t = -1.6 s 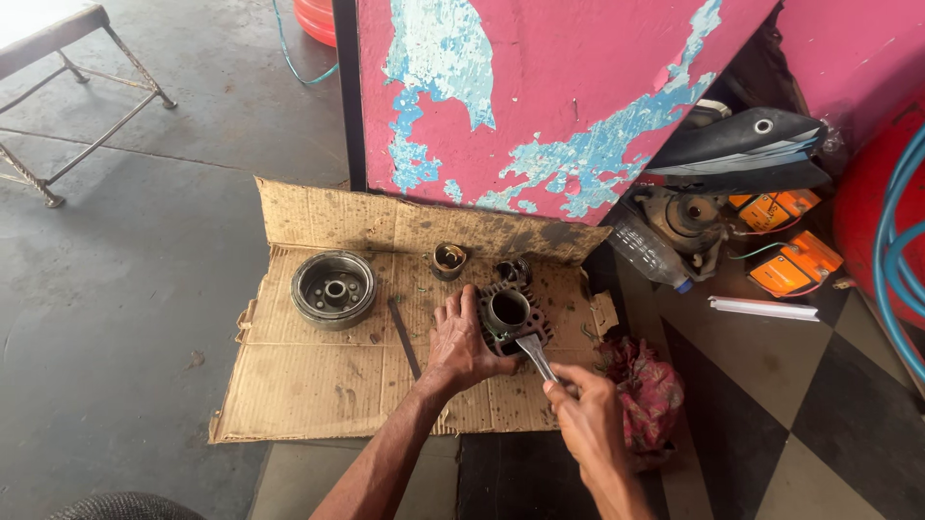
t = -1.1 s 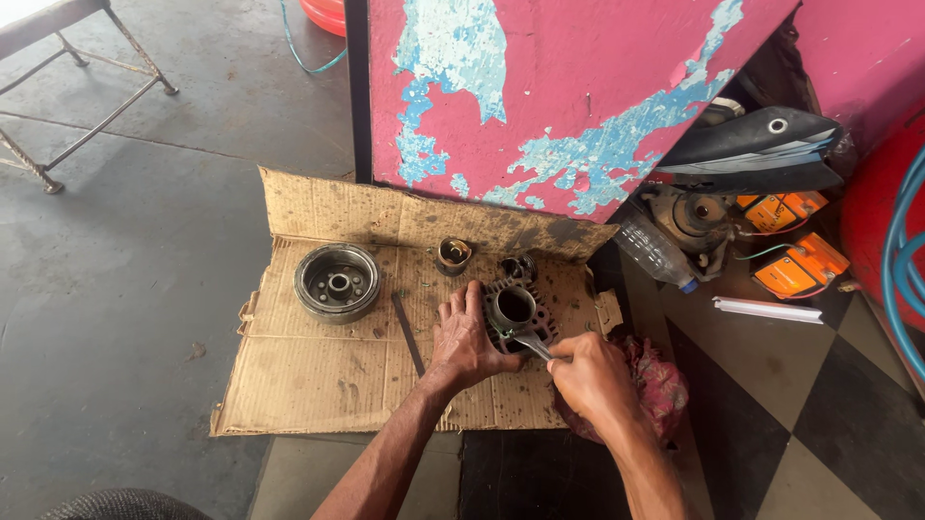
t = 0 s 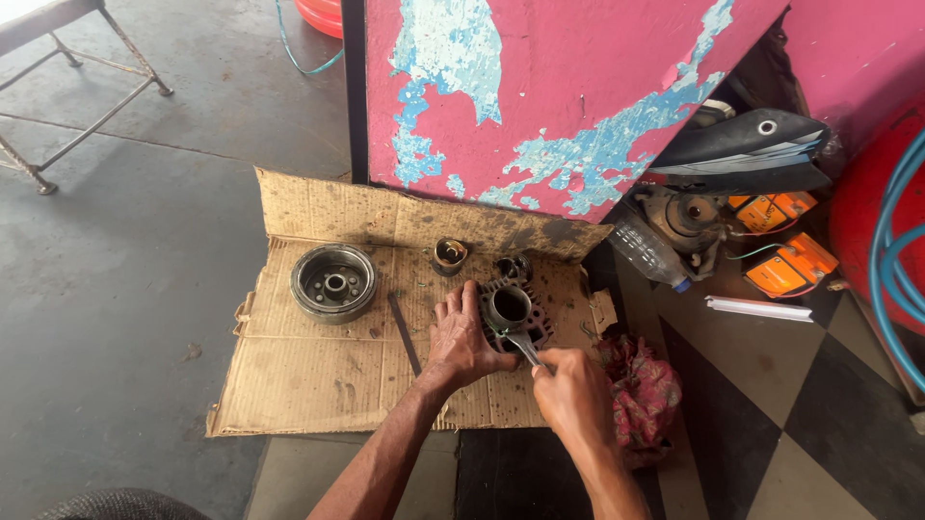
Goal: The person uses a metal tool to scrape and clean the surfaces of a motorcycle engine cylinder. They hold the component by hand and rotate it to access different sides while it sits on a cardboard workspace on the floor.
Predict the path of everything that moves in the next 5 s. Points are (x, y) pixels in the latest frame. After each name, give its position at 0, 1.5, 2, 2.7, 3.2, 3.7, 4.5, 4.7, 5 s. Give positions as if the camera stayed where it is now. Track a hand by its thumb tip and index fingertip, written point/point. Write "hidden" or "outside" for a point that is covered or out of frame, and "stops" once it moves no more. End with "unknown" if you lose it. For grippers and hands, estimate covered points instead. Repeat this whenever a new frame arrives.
metal scraper tool: (532, 355) (547, 368) (537, 353) (521, 359) (534, 360) (532, 352) stops
right hand: (537, 367)/(543, 357) (545, 395)/(553, 376) (550, 376)/(550, 362) (515, 384)/(522, 362) (542, 388)/(546, 368) (544, 373)/(539, 356) (538, 370)/(540, 352) (545, 368)/(544, 358) (538, 364)/(536, 354)

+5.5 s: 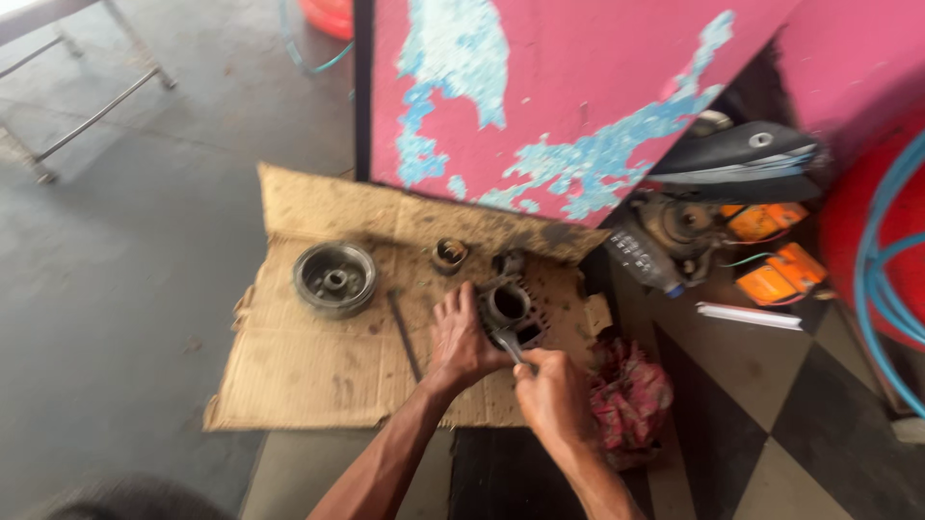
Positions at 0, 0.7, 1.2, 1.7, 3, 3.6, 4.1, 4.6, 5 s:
finned engine cylinder: (510, 312) (509, 312) (510, 314) (510, 315) (508, 315) (512, 313) (507, 315) (497, 315) (487, 315)
metal scraper tool: (516, 354) (525, 362) (520, 353) (516, 357) (519, 352) (521, 357) (582, 364) (558, 389) (557, 375)
left hand: (521, 361)/(466, 284) (522, 366)/(465, 284) (521, 364)/(464, 283) (522, 366)/(464, 284) (515, 363)/(465, 286) (523, 366)/(464, 283) (519, 368)/(463, 283) (515, 330)/(452, 280) (415, 321)/(423, 309)
right hand: (517, 363)/(519, 353) (532, 378)/(532, 365) (531, 368)/(533, 360) (520, 375)/(523, 364) (525, 362)/(528, 357) (522, 375)/(527, 361) (587, 387)/(585, 373) (564, 410)/(566, 399) (561, 401)/(563, 386)

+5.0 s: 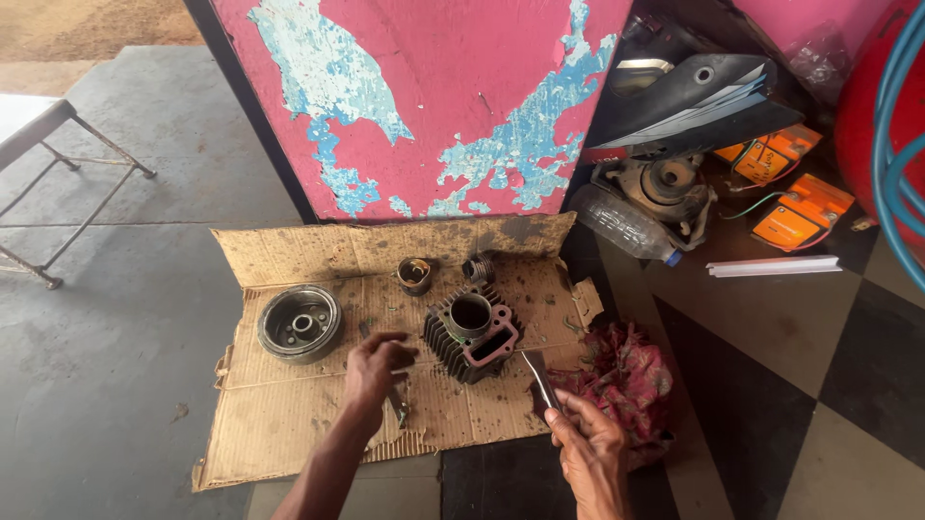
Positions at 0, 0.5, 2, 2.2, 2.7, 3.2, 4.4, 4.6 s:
metal scraper tool: (545, 386) (533, 377) (495, 374) (500, 376) (510, 372) (503, 357) (514, 370) (497, 369)
left hand: (396, 347)/(407, 333) (491, 367)/(441, 324) (493, 372)/(434, 313) stops
right hand: (549, 413)/(555, 396) (540, 402)/(545, 380) (491, 389)/(499, 371) (496, 400)/(505, 381) (518, 392)/(520, 373) (510, 369)/(515, 357) (512, 395)/(517, 379) (499, 388)/(505, 365)

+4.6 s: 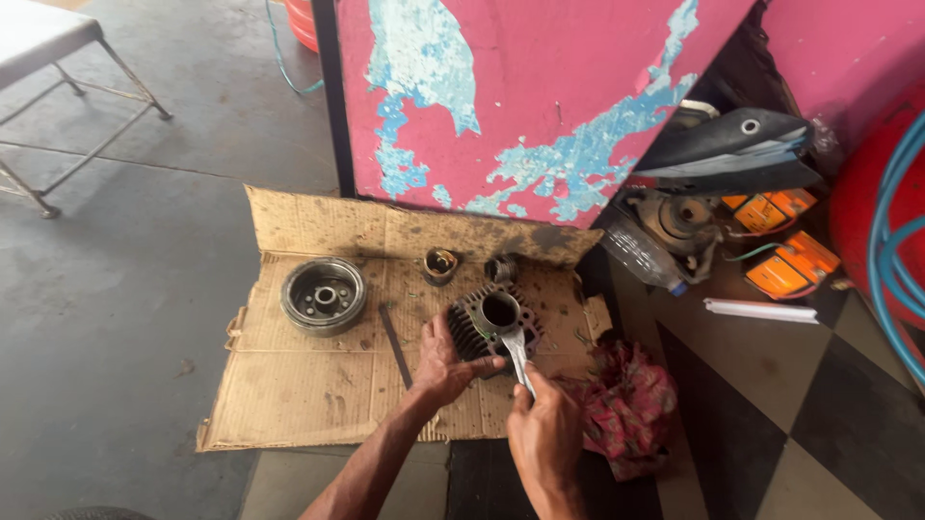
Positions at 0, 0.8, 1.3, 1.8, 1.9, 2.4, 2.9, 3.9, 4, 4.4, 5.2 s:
metal scraper tool: (519, 361) (517, 364) (511, 365) (516, 365) (526, 361) (526, 360) (523, 360) (517, 360) (517, 360) (516, 361) (569, 396)
left hand: (504, 366)/(447, 306) (504, 368)/(448, 306) (504, 366)/(445, 305) (506, 365)/(451, 303) (503, 365)/(445, 306) (504, 366)/(446, 304) (505, 365)/(444, 304) (502, 366)/(444, 307) (502, 363)/(446, 303) (503, 363)/(446, 303) (505, 357)/(475, 323)
right hand: (520, 380)/(526, 358) (517, 388)/(523, 366) (512, 390)/(521, 367) (516, 387)/(523, 365) (524, 389)/(532, 374) (526, 387)/(532, 366) (522, 383)/(528, 363) (520, 386)/(527, 363) (519, 386)/(527, 364) (518, 384)/(525, 362) (569, 423)/(576, 403)

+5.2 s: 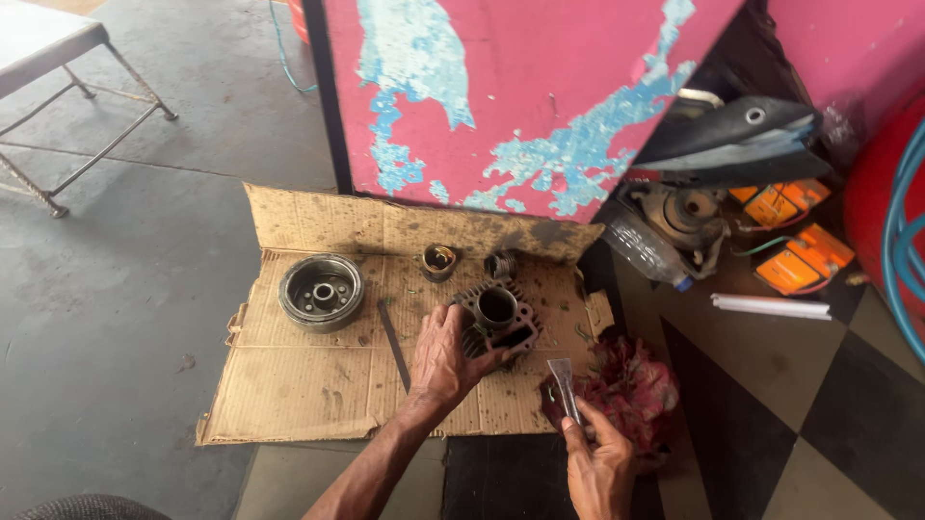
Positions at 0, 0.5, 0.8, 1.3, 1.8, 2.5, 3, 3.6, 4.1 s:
finned engine cylinder: (497, 322) (498, 323) (498, 323) (498, 321) (488, 339) stops
metal scraper tool: (568, 396) (555, 396) (556, 391) (560, 387) (557, 388) (545, 383) (539, 377) (559, 358) (521, 376)
left hand: (501, 357)/(471, 323) (422, 317)/(429, 311) (504, 374)/(448, 283) (520, 340)/(445, 287) (477, 360)/(477, 284) (518, 376)/(450, 317) (521, 386)/(450, 318) (520, 387)/(446, 322) (516, 388)/(445, 323)
right hand: (567, 423)/(575, 403) (556, 423)/(564, 402) (554, 419)/(563, 394) (563, 415)/(571, 394) (557, 414)/(567, 391) (553, 408)/(556, 385) (552, 387)/(553, 369) (558, 371)/(560, 351) (527, 396)/(529, 375)

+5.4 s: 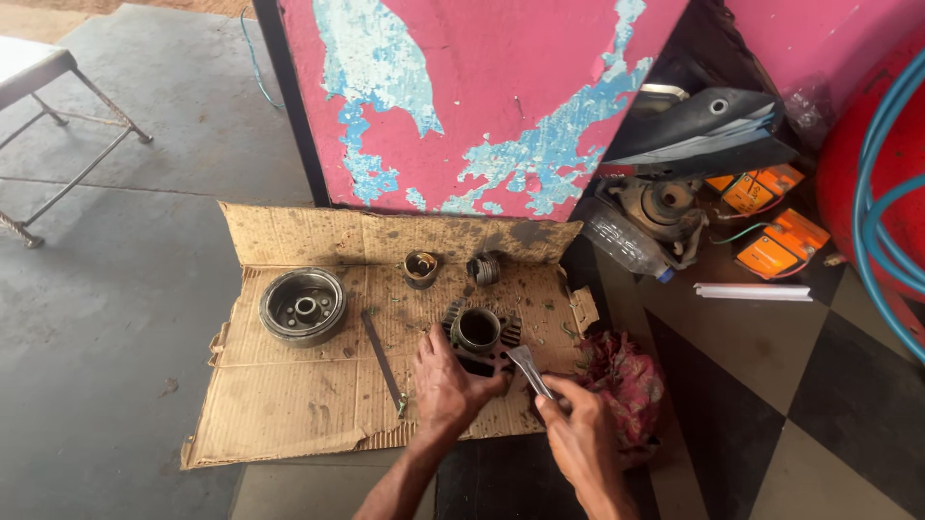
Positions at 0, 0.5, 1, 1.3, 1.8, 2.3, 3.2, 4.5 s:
metal scraper tool: (533, 378) (521, 374) (514, 357) (531, 375) (526, 368) (521, 354) stops
right hand: (541, 398)/(545, 379) (529, 395)/(532, 379) (515, 367)/(522, 356) (534, 399)/(542, 383) (531, 382)/(535, 369) (531, 369)/(535, 359) (538, 379)/(538, 380) (529, 380)/(530, 374)

